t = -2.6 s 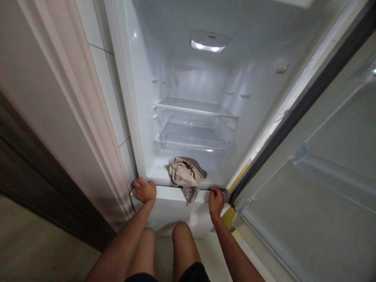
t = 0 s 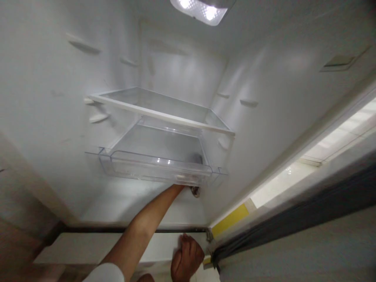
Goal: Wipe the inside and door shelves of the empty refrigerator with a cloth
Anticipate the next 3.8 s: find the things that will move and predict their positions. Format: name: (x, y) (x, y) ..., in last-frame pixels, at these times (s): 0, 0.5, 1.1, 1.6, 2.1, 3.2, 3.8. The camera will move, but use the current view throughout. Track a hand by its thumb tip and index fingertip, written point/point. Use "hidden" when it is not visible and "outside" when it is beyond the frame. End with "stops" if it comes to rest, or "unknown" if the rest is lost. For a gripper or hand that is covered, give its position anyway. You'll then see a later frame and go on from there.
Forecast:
brown and cream patterned cloth: hidden (199, 200) (157, 249) outside outside (55, 203) (63, 190)
clear plastic fridge drawer: (160, 157) (160, 157) (160, 157) (160, 157) (160, 157) (164, 158) (169, 161)
right hand: (181, 249)/(180, 237) (183, 249)/(181, 241) (184, 247)/(182, 242) (180, 252)/(181, 242) outside/(148, 249) (173, 163)/(172, 168) (174, 161)/(173, 168)

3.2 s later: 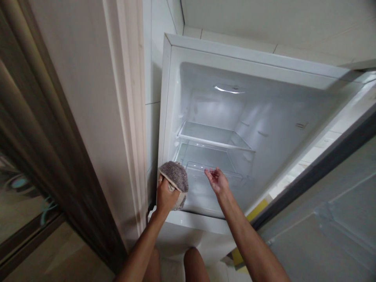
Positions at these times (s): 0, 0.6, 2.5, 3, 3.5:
brown and cream patterned cloth: (175, 181) (176, 176) hidden (187, 153) (187, 157)

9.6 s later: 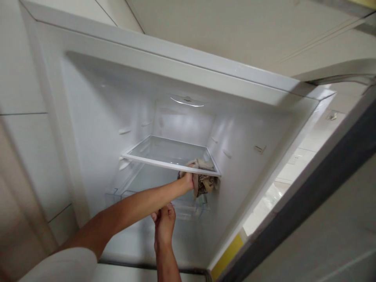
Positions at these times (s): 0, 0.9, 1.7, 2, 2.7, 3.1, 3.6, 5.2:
brown and cream patterned cloth: (201, 178) (169, 197) (154, 230) (149, 257) (121, 276) (173, 263) (204, 223) (196, 160)
clear plastic fridge drawer: (162, 193) (140, 201) (140, 201) (140, 201) (140, 201) (140, 201) (142, 201) (151, 192)
left hand: (198, 162)/(205, 160) (168, 194)/(169, 189) outside/(170, 256) outside/(147, 258) outside/(145, 251) outside/(169, 276) (163, 217)/(175, 204) (160, 204)/(166, 197)
right hand: (163, 201)/(161, 208) (180, 229)/(186, 217) (159, 234)/(187, 205) (163, 256)/(193, 205) outside/(157, 244) (186, 253)/(197, 231) (208, 223)/(209, 203) (193, 162)/(192, 162)

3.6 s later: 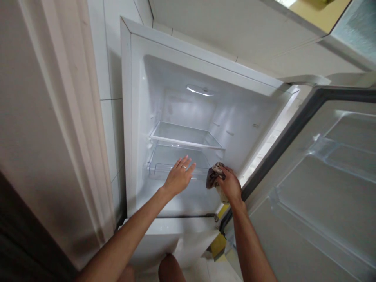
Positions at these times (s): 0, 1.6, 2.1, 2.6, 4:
brown and cream patterned cloth: (216, 179) (200, 142) (205, 143) hidden (215, 125)
left hand: (191, 176)/(197, 167) (182, 171)/(185, 167) (182, 170)/(185, 167) (182, 170)/(183, 168) (183, 170)/(180, 168)
right hand: (220, 177)/(219, 166) (198, 143)/(196, 144) (202, 142)/(202, 141) unknown

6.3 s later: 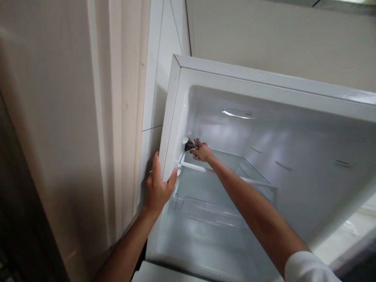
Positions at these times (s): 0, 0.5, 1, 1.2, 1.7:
brown and cream patterned cloth: (193, 146) (199, 162) (241, 161) (237, 157) (216, 146)
right hand: (191, 151)/(195, 144) (201, 167)/(202, 156) (244, 162)/(249, 159) (240, 158)/(245, 156) (211, 144)/(213, 145)

